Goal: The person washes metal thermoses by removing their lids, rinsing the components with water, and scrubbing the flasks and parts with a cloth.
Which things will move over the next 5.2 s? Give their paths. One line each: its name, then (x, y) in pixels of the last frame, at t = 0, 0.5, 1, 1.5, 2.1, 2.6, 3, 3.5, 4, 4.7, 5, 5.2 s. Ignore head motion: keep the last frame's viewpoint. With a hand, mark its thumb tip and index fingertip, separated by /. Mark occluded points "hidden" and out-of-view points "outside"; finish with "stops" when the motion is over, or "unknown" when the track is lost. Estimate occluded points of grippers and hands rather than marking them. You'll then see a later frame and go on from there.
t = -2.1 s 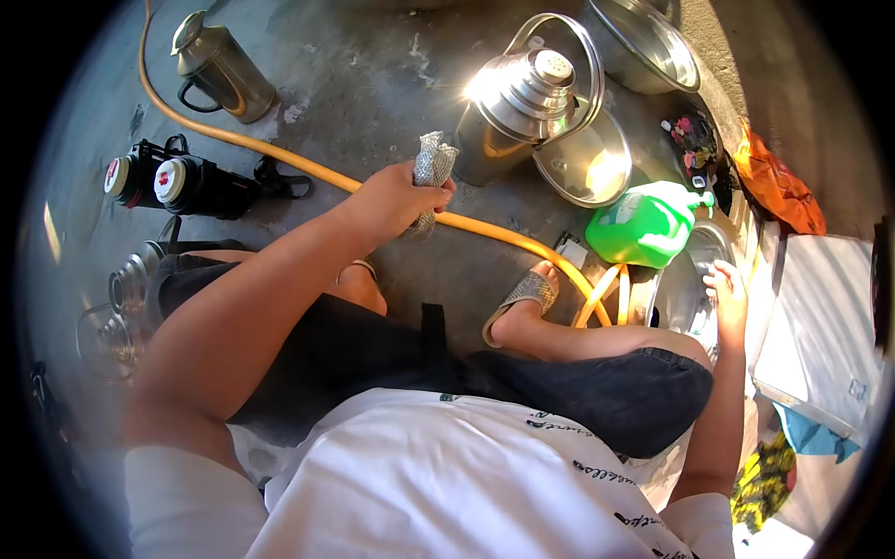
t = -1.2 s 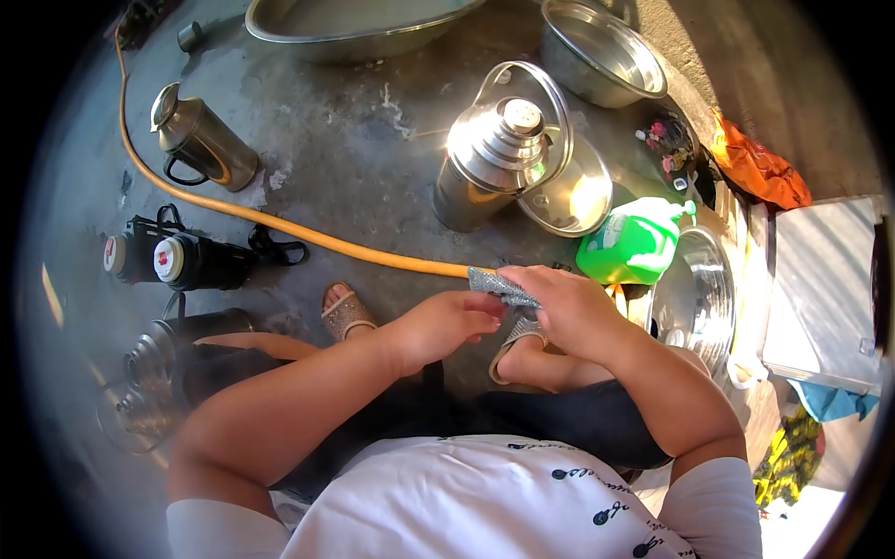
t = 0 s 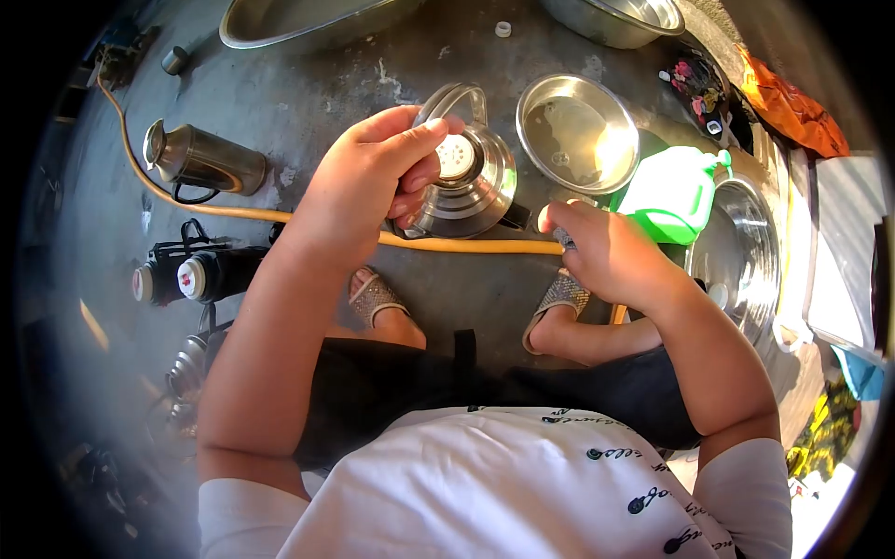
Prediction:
large steel thermos with wire handle: (463, 191) (459, 183) (473, 188) (481, 181) (481, 179) (474, 177) (473, 178) (461, 175) (458, 169) (443, 165) stops
white threaded thermos stopper: (453, 155) (463, 146) (460, 154) (464, 161) (454, 169) (435, 179) (431, 182) (388, 127) (375, 158) (453, 261) (456, 264) (463, 268)
silver-gray scrubbing cloth: (564, 239) (546, 234) hidden hidden hidden hidden hidden hidden (539, 185) (562, 164) (566, 155) (563, 149)
left hand: (439, 121)/(461, 133) (333, 119)/(348, 115) (456, 168)/(451, 119) (461, 165)/(457, 125) (457, 175)/(455, 129) (453, 180)/(451, 129) (455, 187)/(445, 137) (404, 101)/(391, 92) (364, 128)/(365, 126) (442, 271)/(425, 223) (445, 272)/(432, 221) (449, 278)/(440, 224)
right hand: (576, 252)/(553, 229) (547, 236)/(539, 207) (540, 229)/(534, 208) (521, 208)/(533, 197) (534, 200)/(531, 200) (540, 202)/(533, 198) (539, 202)/(532, 200) (526, 207)/(531, 194) (534, 191)/(540, 185) (554, 135)/(541, 131) (556, 141)/(541, 110) (556, 111)/(531, 109)

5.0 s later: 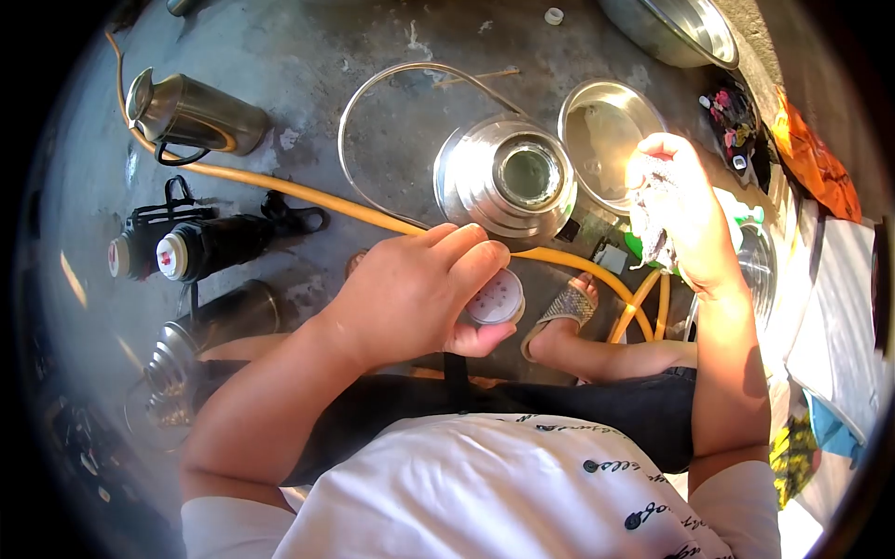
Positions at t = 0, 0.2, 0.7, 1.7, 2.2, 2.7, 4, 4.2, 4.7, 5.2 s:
large steel thermos with wire handle: (502, 180) (502, 180) (494, 180) (494, 187) (495, 188) (486, 185) (470, 179) (472, 171) (475, 169) (514, 190)
white threaded thermos stopper: (495, 296) (501, 301) (487, 284) (490, 277) (495, 275) (513, 299) (528, 290) (522, 281) (493, 279) (475, 240)
silver-gray scrubbing cloth: (653, 217) (655, 212) (560, 201) (543, 185) (524, 177) (516, 167) (527, 136) (546, 151) (522, 143) (532, 155)
left hand: (497, 323)/(493, 264) (498, 327)/(501, 266) (486, 299)/(480, 256) (492, 297)/(476, 249) (497, 295)/(480, 256) (512, 307)/(508, 266) (526, 306)/(517, 256) (518, 298)/(506, 249) (497, 294)/(481, 252) (483, 247)/(470, 211)
right hand: (646, 197)/(639, 156) (662, 169)/(629, 150) (554, 206)/(545, 192) (545, 200)/(537, 186) (509, 182)/(508, 169) (510, 183)/(515, 166) (525, 117)/(529, 110) (554, 107)/(552, 99) (510, 158)/(517, 147) (522, 169)/(525, 157)

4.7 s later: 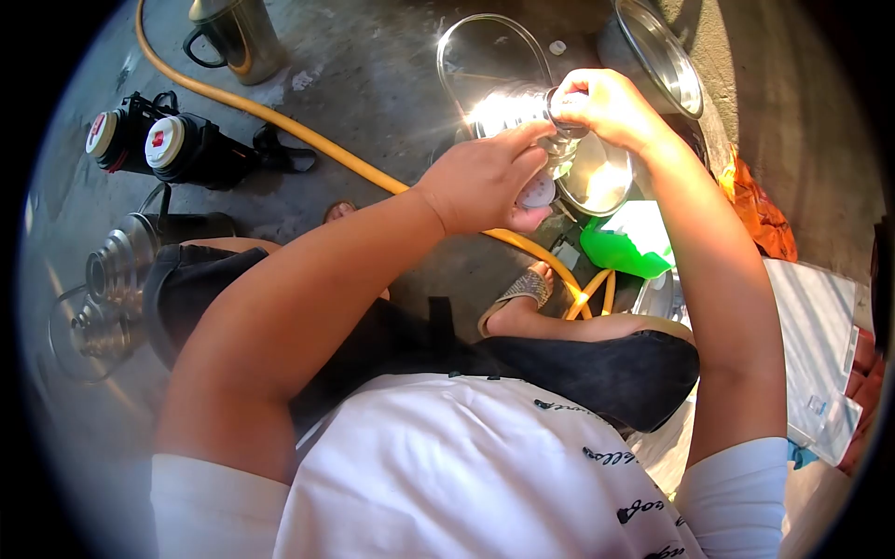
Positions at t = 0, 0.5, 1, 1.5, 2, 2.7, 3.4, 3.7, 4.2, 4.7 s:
large steel thermos with wire handle: (515, 123) (537, 147) (541, 148) (545, 145) (547, 140) (551, 132) (547, 129) (548, 126) (542, 126) (539, 131)
white threaded thermos stopper: (536, 190) (526, 160) (524, 155) (527, 156) (527, 160) (540, 160) (524, 158) (517, 165) (498, 157) (505, 168)
silver-gray scrubbing cloth: (568, 106) (573, 116) (577, 122) (579, 117) (571, 100) (588, 106) (594, 114) (587, 96) (584, 90) (595, 107)
left hand: (534, 205)/(532, 166) (528, 168)/(530, 135) (529, 162)/(526, 137) (531, 163)/(520, 145) (531, 166)/(531, 134) (542, 165)/(536, 135) (531, 176)/(530, 126) (525, 173)/(519, 139) (500, 167)/(490, 133) (514, 184)/(485, 154)
right hand: (559, 113)/(561, 110) (567, 121)/(564, 118) (578, 131)/(579, 129) (591, 133)/(585, 129) (586, 106)/(582, 99) (598, 98)/(592, 92) (595, 122)/(588, 112) (581, 89)/(580, 80) (572, 95)/(575, 85) (604, 104)/(608, 101)

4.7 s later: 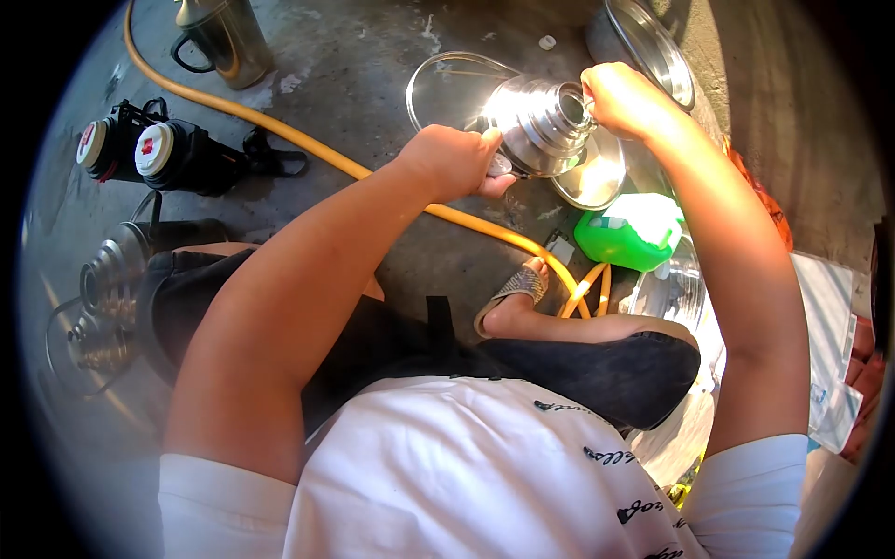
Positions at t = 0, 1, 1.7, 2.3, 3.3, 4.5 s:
white threaded thermos stopper: (498, 165) (505, 176) (506, 182) (503, 184) (477, 185) (584, 99)
silver-gray scrubbing cloth: (587, 101) (567, 86) (572, 94) (673, 168) hidden hidden
dark cup-shaped thermos lid: hidden hidden hidden hidden (625, 325) (631, 299)
left hand: (507, 180)/(477, 151) (507, 194)/(489, 155) (507, 201)/(492, 157) (505, 200)/(516, 137) (489, 185)/(474, 164) (583, 119)/(590, 86)
right hand: (596, 98)/(600, 95) (560, 72)/(569, 68) (565, 105)/(571, 103) (677, 146)/(670, 143) (628, 342)/(630, 337) (622, 312)/(625, 310)

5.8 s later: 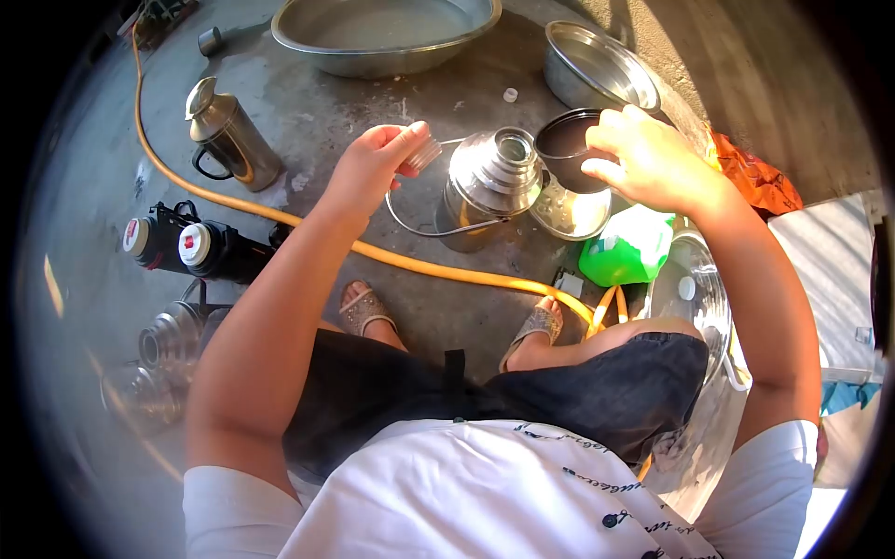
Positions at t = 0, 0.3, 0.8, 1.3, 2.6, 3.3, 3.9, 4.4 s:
large steel thermos with wire handle: (487, 184) (487, 184) (487, 184) (487, 184) (487, 184) (487, 184) (474, 204) (506, 238)
white threaded thermos stopper: (418, 154) (451, 174) (521, 124) (489, 147) (506, 287) (401, 188) (336, 151) (302, 149)
dark cup-shaped thermos lid: (573, 148) (607, 153) (697, 304) (664, 331) (685, 271) hidden hidden hidden
left hand: (425, 128)/(420, 140) (472, 179)/(450, 167) (527, 133)/(514, 104) (485, 132)/(487, 124) (521, 243)/(528, 278) (443, 152)/(422, 200) (337, 94)/(358, 131) (286, 90)/(318, 128)
right hand: (594, 168)/(599, 150) (632, 177)/(639, 164) (699, 313)/(706, 312) (665, 342)/(671, 339) (684, 269)/(698, 273) (619, 229)/(613, 215) (506, 240)/(513, 226) (460, 193)/(478, 164)

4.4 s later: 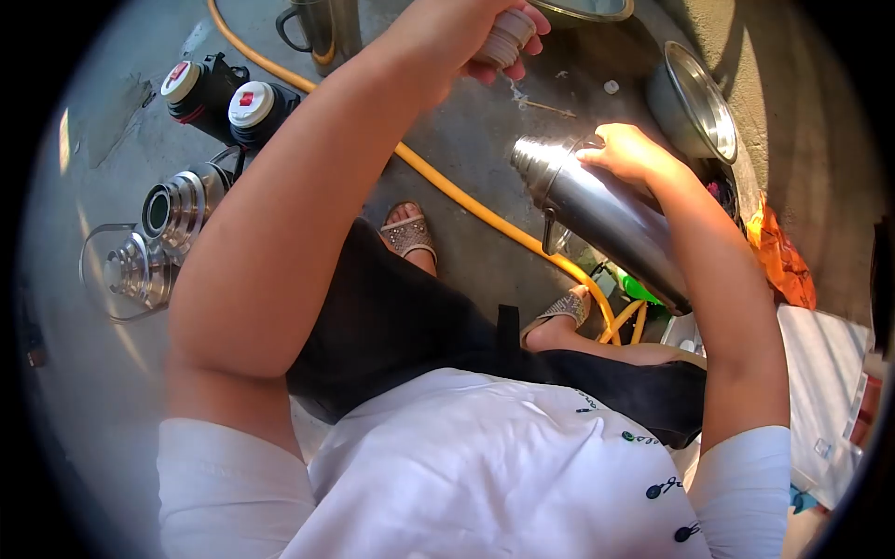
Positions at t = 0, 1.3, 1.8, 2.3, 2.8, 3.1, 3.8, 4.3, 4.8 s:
large steel thermos with wire handle: (604, 221) (582, 208) (618, 198) (629, 204) (606, 202) (577, 181) (558, 161) (546, 161) (575, 171)
white threaded thermos stopper: (505, 39) (544, 82) (584, 104) (602, 116) (577, 116) (561, 116) (559, 91) (578, 100) (608, 121)
left hand: outside/(536, 30) (556, 59)/(545, 51) (595, 84)/(593, 77) (608, 134)/(594, 86) (596, 154)/(585, 108) (564, 144)/(574, 107) (575, 109)/(553, 77) (586, 120)/(575, 82) (607, 141)/(613, 110)
right hand: (581, 161)/(600, 141) (622, 208)/(641, 204) (648, 214)/(657, 213) (646, 225)/(659, 222) (634, 210)/(641, 198) (603, 201)/(615, 193) (753, 247)/(743, 242) (671, 347)/(669, 339) (669, 327)/(665, 328)

